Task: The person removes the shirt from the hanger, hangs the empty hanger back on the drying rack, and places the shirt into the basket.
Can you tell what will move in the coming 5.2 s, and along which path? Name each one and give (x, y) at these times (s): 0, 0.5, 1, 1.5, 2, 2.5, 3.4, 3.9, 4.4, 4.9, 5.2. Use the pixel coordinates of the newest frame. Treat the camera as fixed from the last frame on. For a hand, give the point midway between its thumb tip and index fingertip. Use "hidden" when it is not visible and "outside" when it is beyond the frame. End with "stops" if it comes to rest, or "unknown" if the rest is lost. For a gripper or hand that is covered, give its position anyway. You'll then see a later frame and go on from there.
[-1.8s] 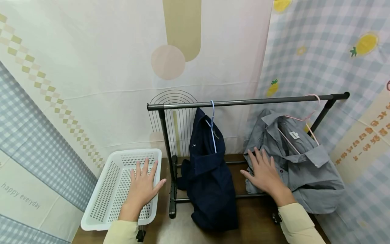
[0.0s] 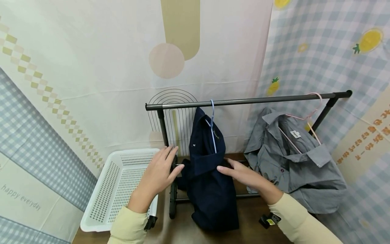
navy blue shirt: (209, 173) (209, 173) (208, 173) (207, 173) (206, 170) (209, 177) (218, 183) (223, 183) (228, 179) (233, 175) (235, 171)
light blue hanger: (213, 134) (212, 134) (212, 134) (212, 135) (213, 134) (214, 141) (221, 149) (224, 150) (225, 150) stops
left hand: (182, 156) (189, 150) (196, 141) (198, 133) (202, 127) (215, 129) (225, 141) (230, 140) (234, 141) (238, 139) (242, 138)
right hand: (221, 160) (216, 167) (215, 171) (215, 168) (217, 166) (220, 172) (237, 173) (242, 167) (249, 165) (257, 155) (261, 148)

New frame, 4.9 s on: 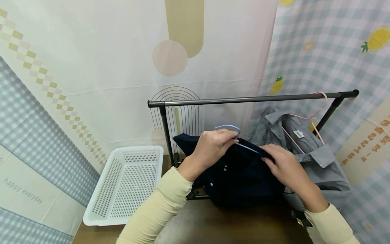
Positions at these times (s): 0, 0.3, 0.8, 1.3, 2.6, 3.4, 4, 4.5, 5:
navy blue shirt: (235, 174) (237, 170) (229, 167) (214, 169) (203, 174) (204, 170) stops
light blue hanger: (229, 148) (229, 147) (224, 142) (207, 140) (191, 144) (186, 145) (185, 143) (182, 144) (180, 143)
left hand: (240, 138) (244, 136) (239, 128) (218, 122) (199, 128) (195, 129) (194, 125) (190, 126) (187, 127)
right hand: (260, 154) (264, 148) (257, 142) (240, 141) (225, 159) (235, 137) (235, 140) (238, 145) (244, 145)

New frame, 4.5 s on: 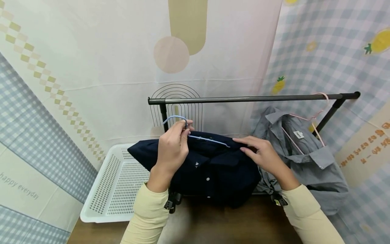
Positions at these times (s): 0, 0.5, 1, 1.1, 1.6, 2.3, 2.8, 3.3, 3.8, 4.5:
right hand: (239, 144) (244, 144) (242, 153) (243, 155) (242, 158) (240, 156) (240, 158) (242, 156) (240, 158) (237, 161)

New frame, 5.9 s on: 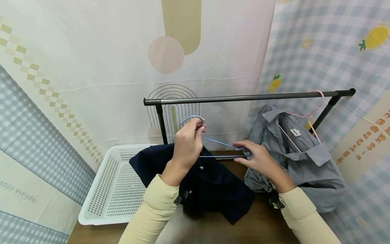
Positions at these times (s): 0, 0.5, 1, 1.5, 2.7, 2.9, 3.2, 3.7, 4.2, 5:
navy blue shirt: (198, 179) (197, 181) (198, 182) (198, 181) (195, 182) (195, 182) (196, 179) (199, 181) (205, 186) (206, 187)
light blue hanger: (197, 145) (202, 147) (206, 148) (209, 145) (225, 145) (231, 145) (242, 142) (260, 138) (274, 131) (276, 129)
left hand: (205, 124) (213, 126) (217, 129) (213, 132) (179, 142) (176, 140) (172, 136) (180, 139) (199, 148) (210, 165)
right hand: (234, 152) (229, 156) (231, 160) (237, 159) (253, 161) (258, 163) (268, 164) (283, 168) (295, 163) (296, 157)

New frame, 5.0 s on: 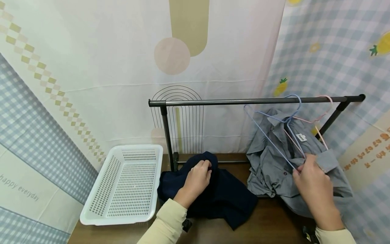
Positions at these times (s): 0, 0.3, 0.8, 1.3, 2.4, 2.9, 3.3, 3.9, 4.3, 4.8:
left hand: (213, 168) (213, 170) (205, 165) (197, 164) (208, 183) (199, 179) (195, 180) (210, 181) (211, 185) (205, 181)
right hand: (302, 163) (300, 164) (297, 163) (272, 163) (213, 180) (222, 179) (234, 173) (240, 183) (233, 184) (217, 179)

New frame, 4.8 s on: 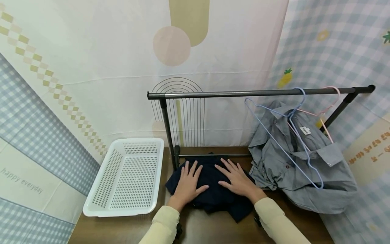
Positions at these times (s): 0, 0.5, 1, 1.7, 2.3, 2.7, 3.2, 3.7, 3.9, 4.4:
left hand: (206, 175) (200, 175) (203, 172) (207, 170) (210, 169) (210, 171) (208, 168) stops
right hand: (218, 173) (226, 173) (227, 170) (223, 166) (216, 167) (216, 166) (215, 168) (216, 167) (218, 170) (216, 176)

